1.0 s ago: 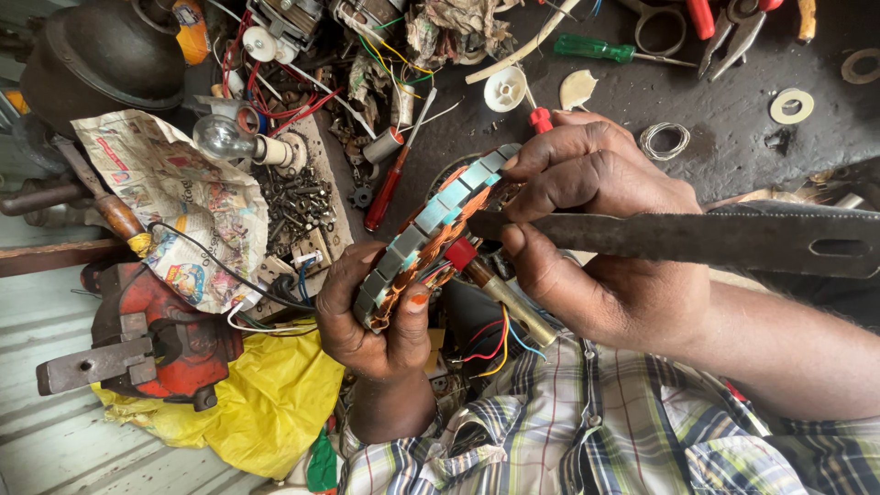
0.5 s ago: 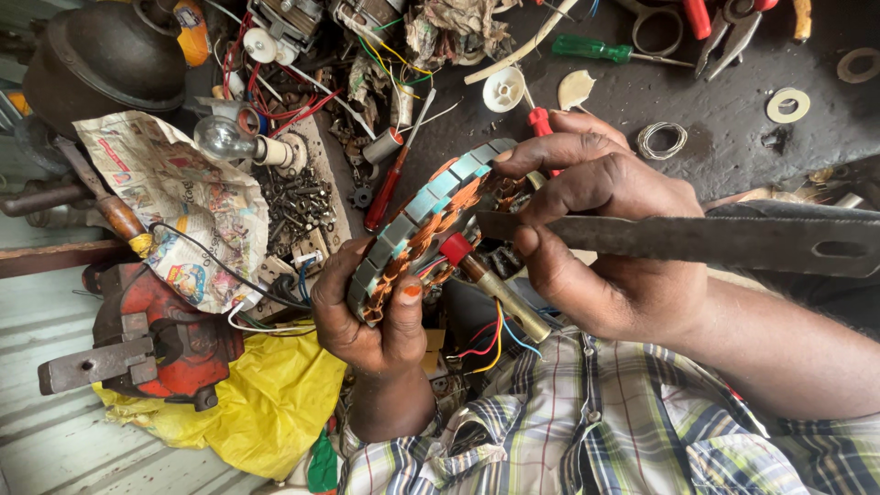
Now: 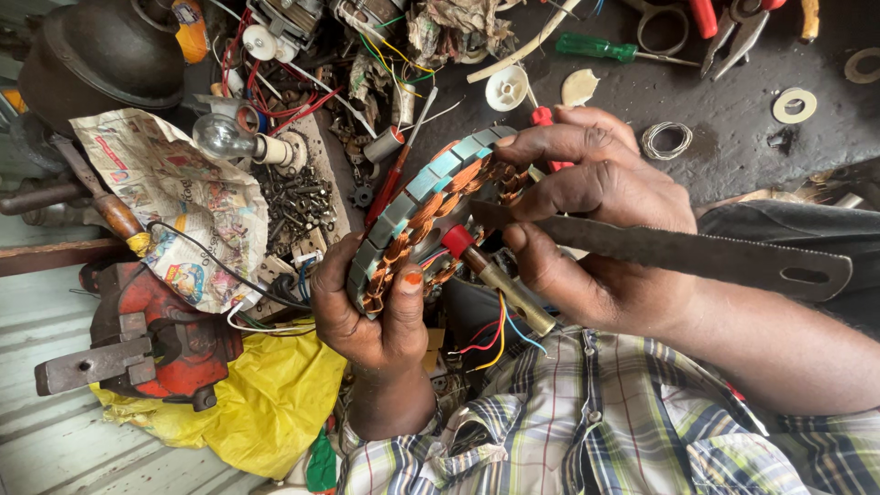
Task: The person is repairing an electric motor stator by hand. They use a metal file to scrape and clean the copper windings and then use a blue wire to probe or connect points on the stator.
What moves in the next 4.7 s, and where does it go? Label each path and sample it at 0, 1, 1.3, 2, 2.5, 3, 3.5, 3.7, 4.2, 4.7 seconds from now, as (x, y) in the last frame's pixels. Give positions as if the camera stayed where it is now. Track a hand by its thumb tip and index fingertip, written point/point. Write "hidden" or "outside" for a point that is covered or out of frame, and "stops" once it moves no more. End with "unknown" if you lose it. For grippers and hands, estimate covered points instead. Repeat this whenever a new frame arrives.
motor stator with copper windings and shaft: (435, 223) (432, 206) (435, 202) (432, 196) (430, 195) (424, 200) stops
wide metal hacksaw blade: (663, 249) (652, 235) (649, 224) (652, 221) (656, 203) (632, 192) (633, 196) (629, 193) (627, 206) (629, 210)
left hand: (411, 275)/(360, 242) (405, 257)/(357, 229) (408, 249)/(367, 218) (410, 230)/(376, 207) (416, 231)/(371, 202) stops
right hand: (510, 231)/(530, 208) (514, 214)/(530, 196) (536, 208)/(567, 171) (522, 176)/(541, 173) (516, 163)/(538, 155) (507, 161)/(527, 153) (511, 171)/(541, 154) (504, 168)/(534, 155) (503, 163)/(533, 163) (499, 161)/(531, 158)

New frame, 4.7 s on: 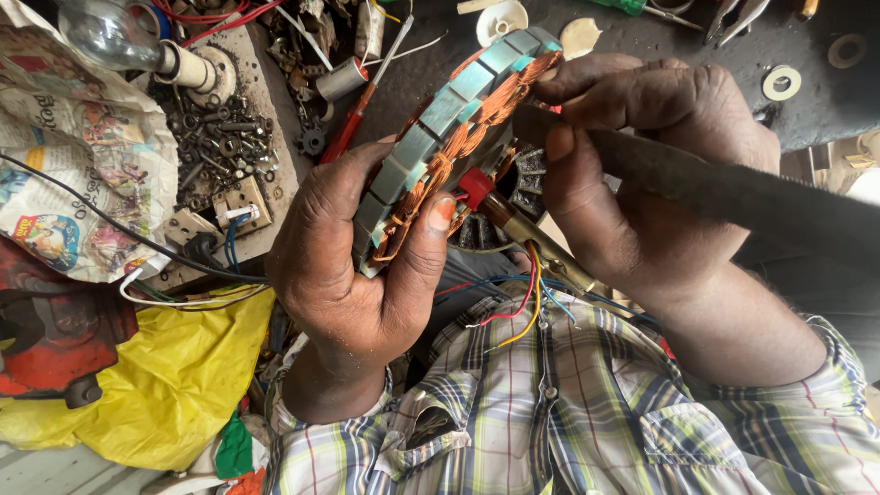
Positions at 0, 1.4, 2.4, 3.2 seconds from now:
wide metal hacksaw blade: (715, 190) (698, 197) (728, 217) (688, 205)
left hand: (437, 199)/(384, 155) (434, 200)/(381, 156) (435, 197)/(383, 156) (451, 211)/(397, 160)
right hand: (557, 117)/(597, 118) (558, 125)/(600, 120) (620, 165)/(657, 121) (562, 135)/(596, 100)

